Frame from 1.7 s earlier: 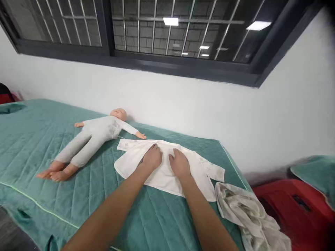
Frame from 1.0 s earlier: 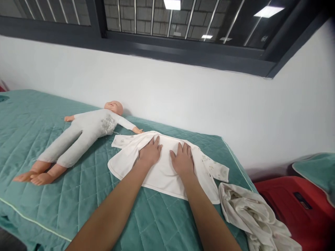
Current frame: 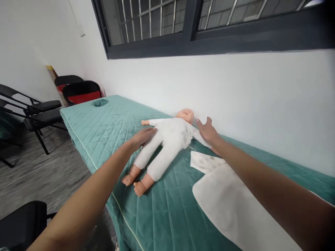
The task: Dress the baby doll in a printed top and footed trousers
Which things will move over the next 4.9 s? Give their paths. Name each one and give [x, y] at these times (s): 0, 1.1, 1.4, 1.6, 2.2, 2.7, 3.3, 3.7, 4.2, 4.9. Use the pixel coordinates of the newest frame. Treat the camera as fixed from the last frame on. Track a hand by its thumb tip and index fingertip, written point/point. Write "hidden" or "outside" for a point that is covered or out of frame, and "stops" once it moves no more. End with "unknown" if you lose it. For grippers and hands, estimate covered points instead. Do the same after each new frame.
baby doll: [171, 134] outside outside outside outside outside outside [328, 243] [326, 238] [300, 238]
printed baby top: [243, 202] [243, 202] [243, 202] [243, 202] [247, 217] [253, 224] [259, 231] [250, 218] [271, 236] [319, 226]
left hand: [157, 129]/[156, 130] outside/[314, 215] [311, 225]/[291, 215] [263, 193]/[255, 187] [235, 177]/[236, 180] [222, 170]/[223, 170] [238, 176]/[238, 178] [225, 179]/[214, 173] [279, 191]/[268, 193] outside
right hand: [196, 120]/[208, 118] outside outside outside [254, 175]/[249, 165] [254, 187]/[254, 180] [253, 182]/[253, 170] outside outside outside

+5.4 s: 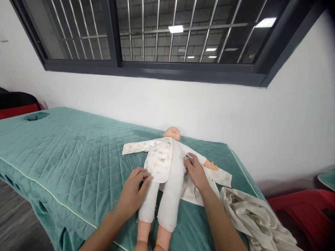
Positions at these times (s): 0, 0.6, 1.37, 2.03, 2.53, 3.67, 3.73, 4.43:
printed baby top: [162, 158] [185, 173] [192, 182] [197, 176] [192, 167] [175, 155] [174, 155] [164, 160]
left hand: [150, 177]/[152, 180] [190, 152]/[191, 153] [202, 159]/[206, 158] [200, 164]/[198, 164] unknown
right hand: [186, 156]/[187, 153] [207, 163]/[204, 169] [206, 168]/[210, 171] unknown

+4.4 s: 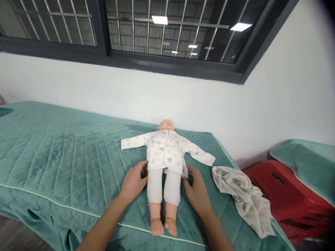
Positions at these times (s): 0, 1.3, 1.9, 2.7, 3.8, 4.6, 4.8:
baby doll: [165, 159] [168, 154] [169, 150] stops
printed baby top: [166, 150] [168, 149] [169, 146] [169, 147] [167, 145] [169, 141] [170, 142]
left hand: [147, 174]/[149, 164] [156, 137]/[160, 136] [137, 132]/[142, 132] unknown

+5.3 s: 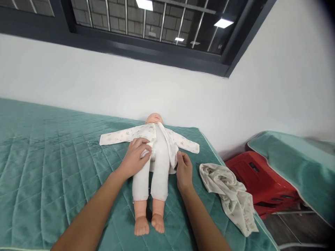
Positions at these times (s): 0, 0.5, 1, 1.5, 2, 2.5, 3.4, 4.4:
printed baby top: [149, 139] [130, 147] [122, 148] stops
printed baby trousers: [230, 192] [230, 192] [230, 192] [239, 207] outside hidden outside outside
left hand: [149, 152]/[151, 152] [111, 147]/[107, 146] [101, 183]/[100, 179] [143, 220]/[148, 210] unknown
right hand: [179, 152]/[176, 157] [195, 159]/[192, 162] [244, 220]/[249, 216] [265, 217]/[255, 205] unknown

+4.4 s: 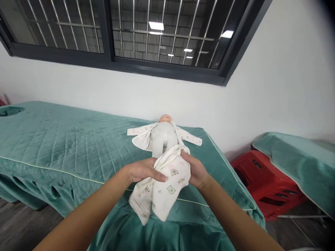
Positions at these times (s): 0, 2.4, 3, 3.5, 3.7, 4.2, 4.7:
printed baby trousers: [163, 183] [167, 173] [165, 167] [166, 168] [165, 165] [166, 159] [164, 158]
left hand: [166, 179]/[175, 167] [181, 150]/[180, 151] [180, 141]/[177, 144] [169, 145]/[170, 146] [164, 142]/[164, 145] [164, 149]/[168, 143] [159, 141]/[160, 139]

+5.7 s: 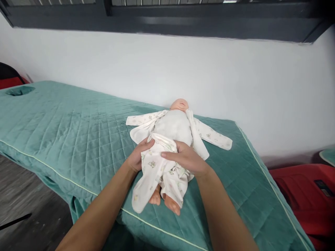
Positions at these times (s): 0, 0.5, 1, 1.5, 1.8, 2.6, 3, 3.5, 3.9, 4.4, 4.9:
printed baby trousers: [163, 169] [167, 173] [165, 177] [171, 200] [167, 198] [164, 194] [160, 189] [162, 174] [165, 171] [168, 171] [167, 170]
left hand: [157, 140]/[161, 140] [161, 157]/[167, 149] [159, 152]/[164, 147] [163, 200]/[164, 187] [147, 205]/[145, 200] [147, 184]/[149, 184] [145, 167]/[147, 165] [152, 142]/[155, 140] [152, 141]/[155, 137] [152, 142]/[155, 141] [152, 142]/[155, 141]
right hand: [163, 153]/[158, 145] [165, 144]/[163, 142] [161, 158]/[158, 148] [164, 171]/[162, 165] [160, 175]/[162, 171] [159, 170]/[166, 169] [158, 167]/[161, 165] [163, 155]/[163, 152] [165, 147]/[169, 149] [186, 139]/[179, 141] [182, 138]/[182, 138]

